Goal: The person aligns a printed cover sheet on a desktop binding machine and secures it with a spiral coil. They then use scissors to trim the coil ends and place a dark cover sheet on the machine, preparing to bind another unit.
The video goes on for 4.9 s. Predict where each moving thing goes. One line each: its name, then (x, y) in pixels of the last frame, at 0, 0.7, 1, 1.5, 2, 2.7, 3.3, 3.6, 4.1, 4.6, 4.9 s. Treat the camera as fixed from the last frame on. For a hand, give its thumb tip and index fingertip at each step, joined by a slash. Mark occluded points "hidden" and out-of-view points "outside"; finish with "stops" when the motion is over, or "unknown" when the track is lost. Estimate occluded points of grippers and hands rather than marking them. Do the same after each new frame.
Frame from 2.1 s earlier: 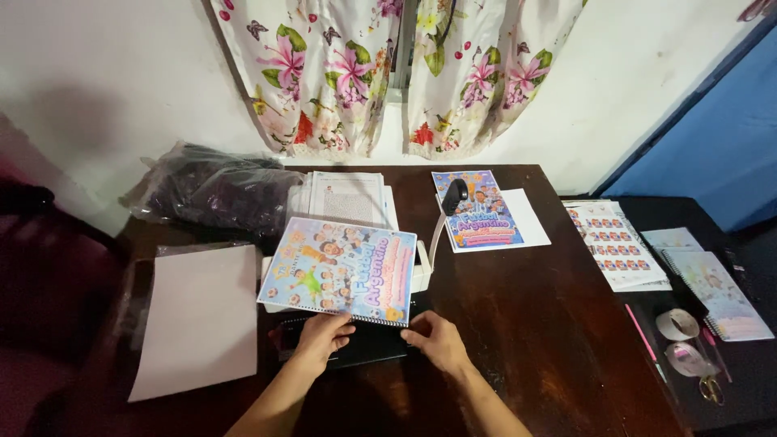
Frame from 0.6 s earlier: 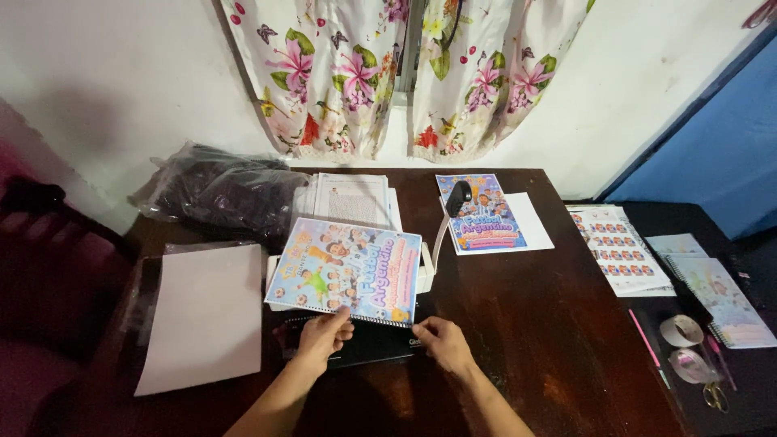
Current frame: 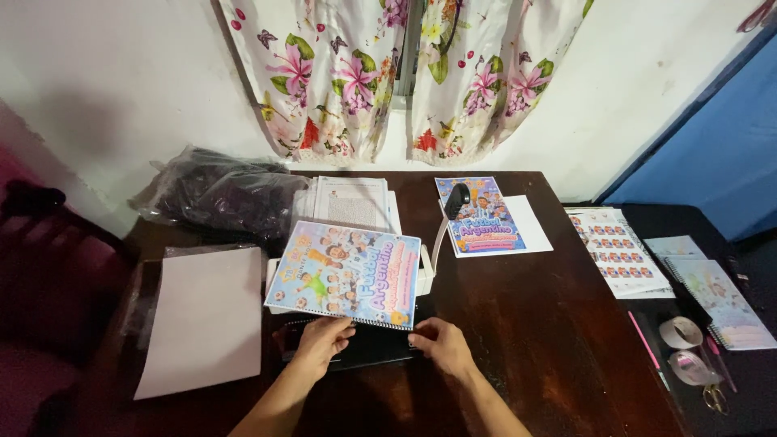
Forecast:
right hand: (413, 334)/(417, 334) (415, 334)/(420, 334) (416, 332)/(422, 336) (416, 336)/(420, 336) (416, 330)/(421, 342) (417, 330)/(420, 343) (415, 337)/(421, 337) (415, 338)/(423, 336) (422, 331)/(426, 340) (424, 320)/(426, 340) (423, 328)/(426, 334)

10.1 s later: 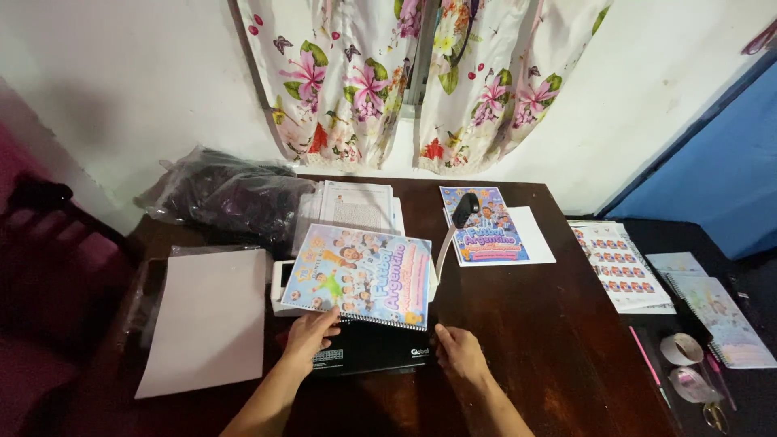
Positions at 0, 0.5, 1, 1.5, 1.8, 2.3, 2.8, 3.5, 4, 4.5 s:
right hand: (435, 328)/(433, 343) (432, 331)/(437, 334) (435, 330)/(436, 341) (441, 329)/(444, 316) (436, 335)/(442, 318) (435, 330)/(436, 346) (435, 330)/(434, 350) (435, 327)/(433, 346) stops

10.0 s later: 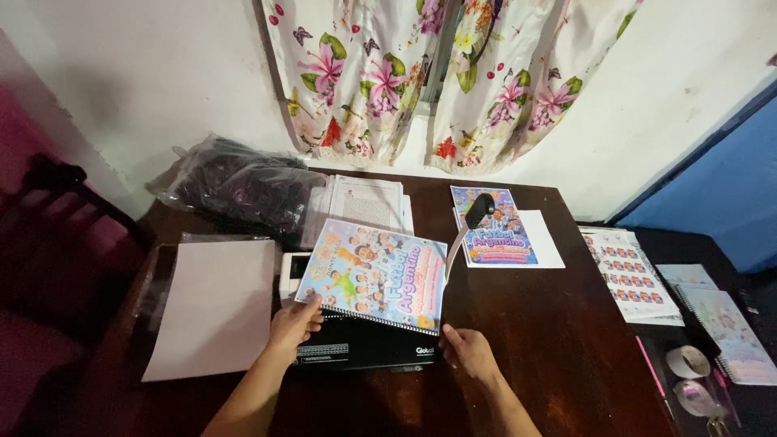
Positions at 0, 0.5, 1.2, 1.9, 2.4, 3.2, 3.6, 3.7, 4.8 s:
right hand: (443, 329)/(442, 348) (441, 331)/(443, 336) (443, 327)/(446, 336) (445, 324)/(444, 343) (444, 335)/(448, 328) (441, 333)/(446, 326) (440, 334)/(447, 328) (443, 330)/(448, 327) (441, 332)/(443, 337)

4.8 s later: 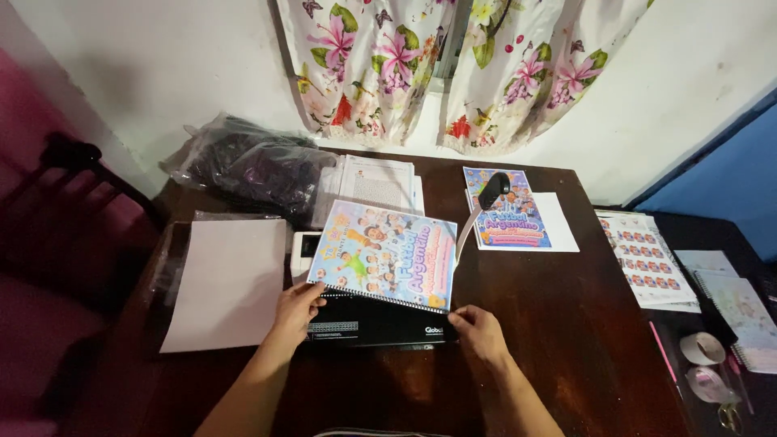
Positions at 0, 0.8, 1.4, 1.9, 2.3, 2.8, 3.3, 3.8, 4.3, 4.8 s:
colorful Fútbol Argentino booklet: (385, 255) (385, 256) (385, 256) (385, 257) (386, 257) (385, 257) (385, 258) (368, 252) (446, 362) (441, 368)
black spiral coil: (378, 297) (378, 298) (378, 299) (378, 300) (379, 299) (378, 299) (377, 302) (343, 289) (422, 291) (413, 294)
left hand: (322, 284)/(322, 284) (321, 285)/(321, 288) (317, 277)/(320, 280) (306, 274)/(311, 282) (319, 285)/(322, 287) (321, 283)/(321, 286) (327, 285)/(328, 287) (334, 251)/(336, 238) (432, 301)/(438, 276) (448, 321)/(436, 308)
right hand: (450, 315)/(451, 319) (449, 316)/(449, 320) (452, 311)/(450, 327) (454, 310)/(453, 326) (451, 316)/(452, 321) (454, 313)/(453, 325) (451, 314)/(448, 329) (440, 352)/(445, 340) (493, 318)/(493, 279) (494, 340)/(494, 318)

